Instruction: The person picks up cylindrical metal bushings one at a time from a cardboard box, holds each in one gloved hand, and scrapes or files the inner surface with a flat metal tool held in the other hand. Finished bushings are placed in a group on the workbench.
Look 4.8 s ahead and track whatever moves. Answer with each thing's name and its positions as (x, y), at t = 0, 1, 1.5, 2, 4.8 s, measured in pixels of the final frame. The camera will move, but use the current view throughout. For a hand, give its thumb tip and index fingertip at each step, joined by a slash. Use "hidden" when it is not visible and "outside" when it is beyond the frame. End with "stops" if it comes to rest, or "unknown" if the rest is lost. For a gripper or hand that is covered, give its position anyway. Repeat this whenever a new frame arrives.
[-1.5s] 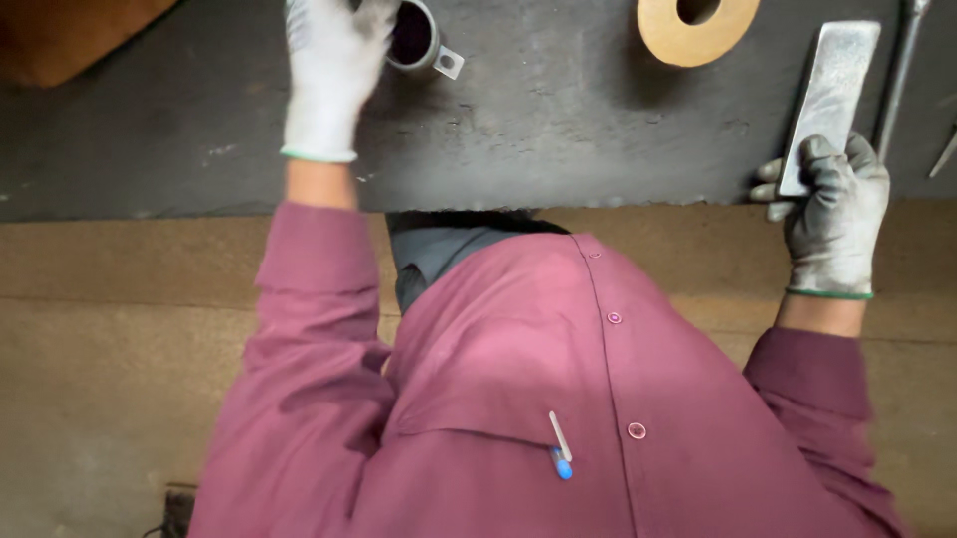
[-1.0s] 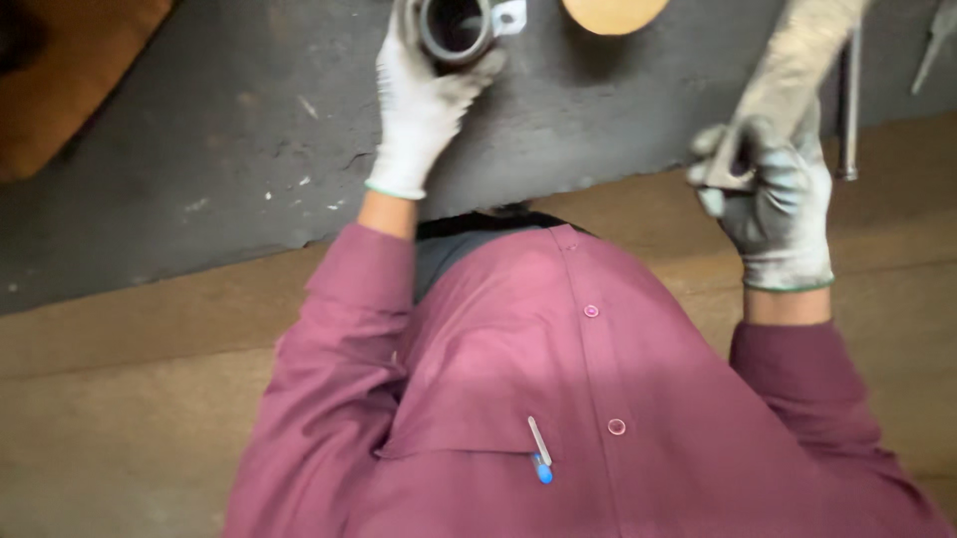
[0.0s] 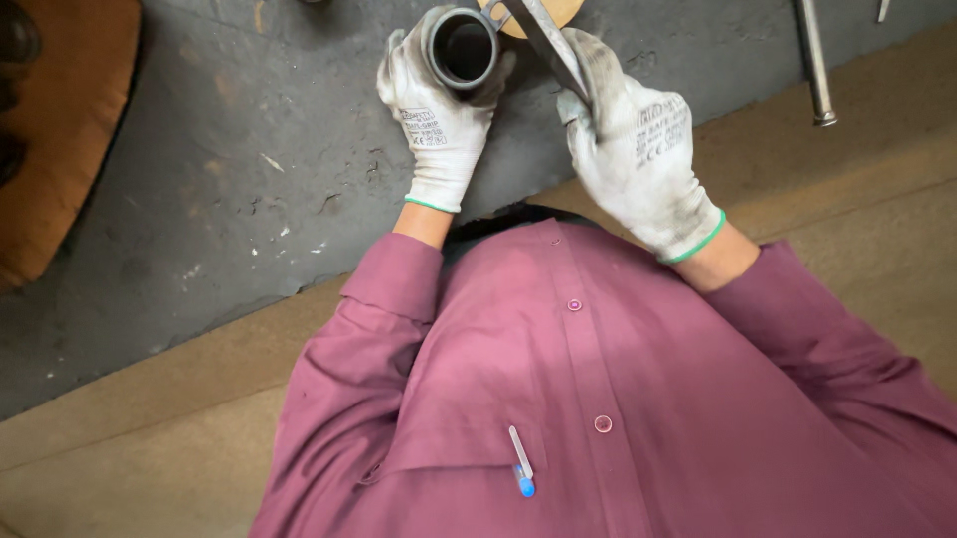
flat metal bar tool: (547, 40) (562, 54) (534, 22) outside (667, 43)
metal bushing with tab: (462, 49) (479, 49) (479, 39) (482, 41) outside
left hand: (510, 57)/(442, 16) (513, 56)/(435, 14) (514, 52)/(441, 12) (513, 54)/(445, 10) outside
right hand: (574, 101)/(573, 38) (573, 93)/(564, 21) (566, 80)/(553, 8) (572, 58)/outside (688, 64)/(673, 72)

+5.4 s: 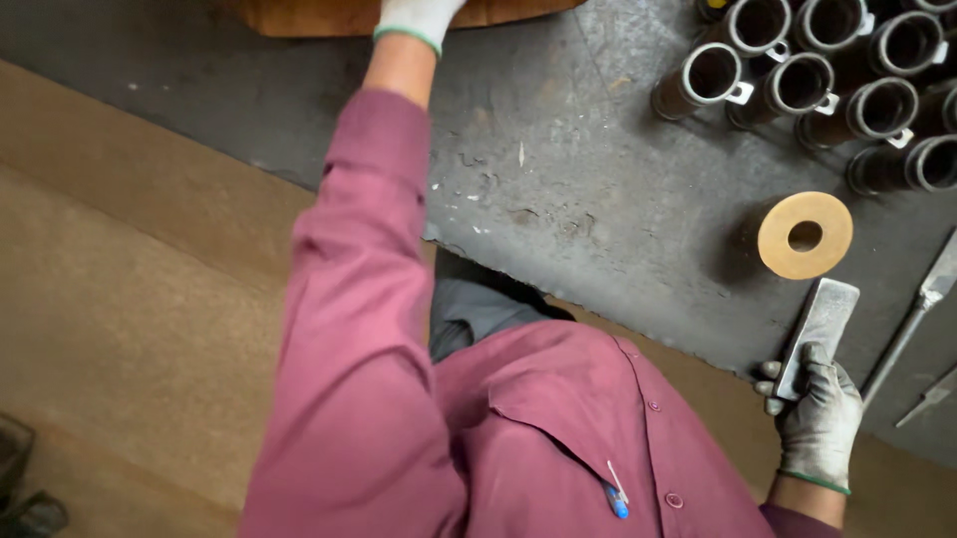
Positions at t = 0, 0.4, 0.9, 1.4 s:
flat metal bar tool: (816, 336) (808, 340) (802, 346) (776, 357)
metal bushing with tab: hidden (555, 37) (593, 176) (702, 228)
right hand: (814, 349)/(798, 358) (805, 354)/(788, 357) (798, 356)/(781, 359) (754, 376)/(747, 365)

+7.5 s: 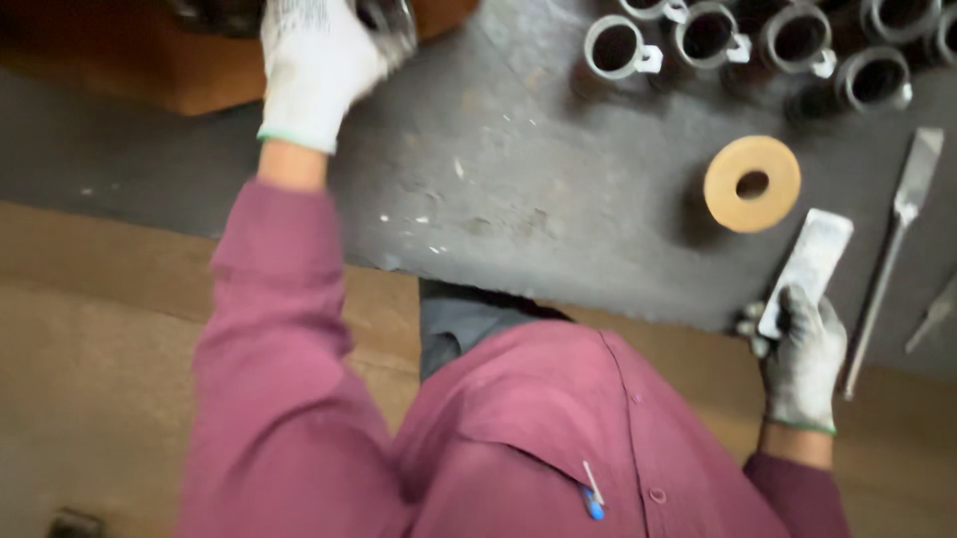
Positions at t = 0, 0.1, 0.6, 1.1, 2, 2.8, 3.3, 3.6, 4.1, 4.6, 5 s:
flat metal bar tool: (806, 271) (806, 274) (808, 274) (800, 282) (741, 250) (725, 238) (726, 236) (741, 240) (752, 246) (758, 249) (821, 272)
metal bushing with tab: (383, 24) (438, 108) (462, 165) (597, 192) (611, 194) (621, 196) stops
left hand: (424, 49)/(382, 40) (468, 114)/(425, 101) (492, 205)/(451, 121) (626, 230)/(627, 173) (667, 231)/(665, 182) (658, 231)/(663, 181) (667, 229)/(668, 180) (664, 232)/(669, 185) (662, 230)/(665, 179) (667, 231)/(668, 182) (673, 234)/(672, 181)
right hand: (796, 288)/(782, 290) (796, 290)/(784, 290) (796, 287)/(786, 293) (784, 294)/(773, 298) (734, 292)/(764, 265) (729, 279)/(753, 253) (726, 280)/(754, 250) (734, 272)/(763, 245) (742, 273)/(771, 244) (752, 269)/(775, 233) (807, 274)/(825, 257)

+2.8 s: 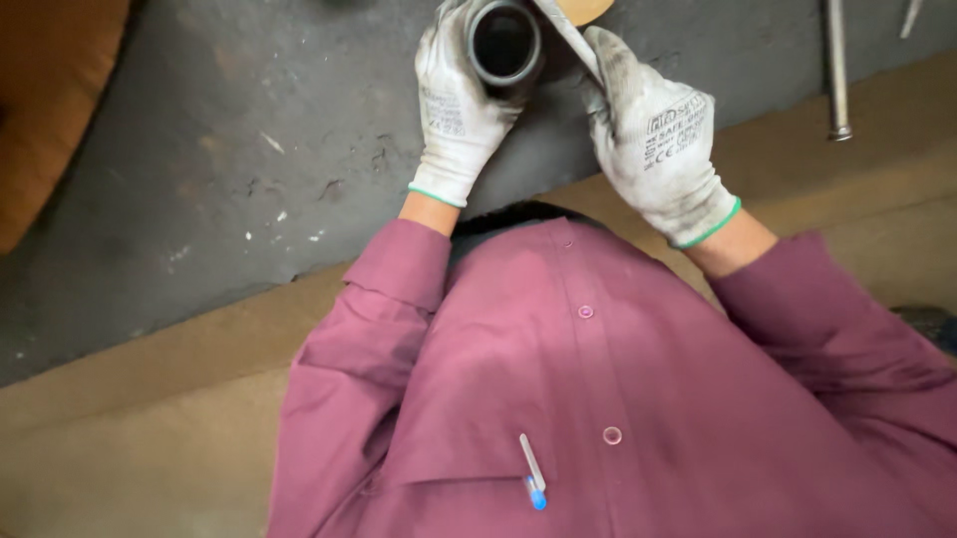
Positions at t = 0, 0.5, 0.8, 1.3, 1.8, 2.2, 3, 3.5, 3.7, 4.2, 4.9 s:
flat metal bar tool: (568, 33) (569, 29) (592, 22) (606, 21) (611, 21) outside outside outside outside outside outside
metal bushing with tab: (502, 43) (509, 40) (512, 38) (516, 41) (513, 40) (509, 40) hidden hidden hidden outside hidden
left hand: (523, 67)/(481, 2) (532, 58)/outside (531, 63)/(490, 3) (530, 62)/outside (533, 61)/(488, 0) (541, 60)/outside unknown
right hand: (607, 82)/(607, 31) (604, 85)/(606, 26) (610, 67)/(616, 12) (618, 64)/(621, 4) (622, 52)/outside (695, 13)/outside (790, 8)/(780, 8) (802, 7)/(789, 4) (809, 16)/(799, 2) outside (837, 28)/(801, 44)

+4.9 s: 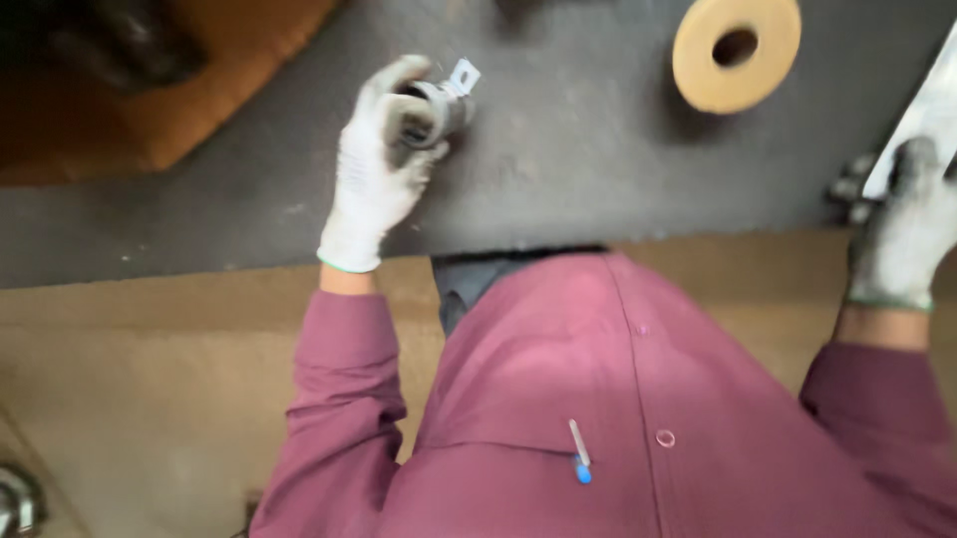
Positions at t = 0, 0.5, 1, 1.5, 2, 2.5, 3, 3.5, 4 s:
flat metal bar tool: (918, 117) (887, 147) (886, 150) (898, 174) (798, 180) (720, 131) (705, 114) (714, 106) (712, 98)
metal bushing with tab: (428, 114) (495, 174) (522, 140) (519, 157) (613, 97) (619, 98) stops
left hand: (431, 147)/(413, 123) (506, 185)/(499, 150) (541, 175)/(516, 128) (546, 175)/(516, 122) (634, 127)/(604, 68) (646, 118)/(619, 64) stops
right hand: (918, 153)/(883, 159) (910, 159)/(860, 168) (908, 149)/(871, 160) (903, 186)/(877, 181) (785, 202)/(800, 165) (731, 181)/(752, 134) (714, 168)/(745, 126) (723, 153)/(753, 116) (714, 158)/(740, 114)

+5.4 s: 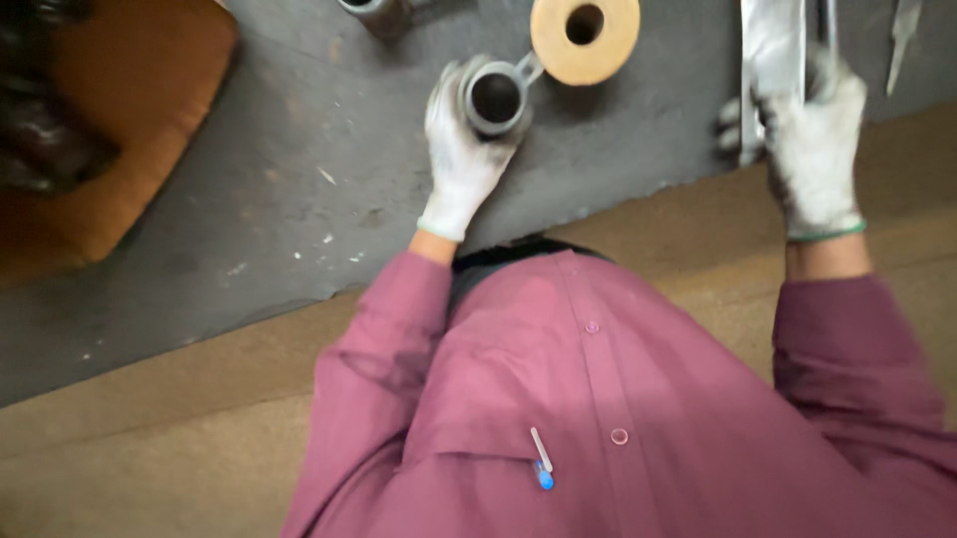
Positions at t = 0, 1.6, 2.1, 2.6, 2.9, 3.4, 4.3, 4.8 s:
flat metal bar tool: (773, 60) (781, 38) (780, 39) (782, 63) (782, 59) (776, 69) (698, 113) (617, 108)
metal bushing with tab: hidden (92, 17) (158, 43) (408, 199) (429, 203) (467, 158) (513, 82) (517, 89)
left hand: (519, 116)/(478, 68) outside (136, 35)/(111, 32) (427, 239)/(421, 203) (452, 217)/(414, 168) (481, 183)/(468, 169) (525, 123)/(508, 54) (548, 103)/(500, 59)
right hand: (770, 74)/(763, 64) (777, 54)/(772, 68) (772, 63)/(764, 79) (802, 75)/(777, 92) (795, 78)/(773, 105) (778, 71)/(772, 81) (681, 145)/(700, 107) (622, 135)/(629, 87)

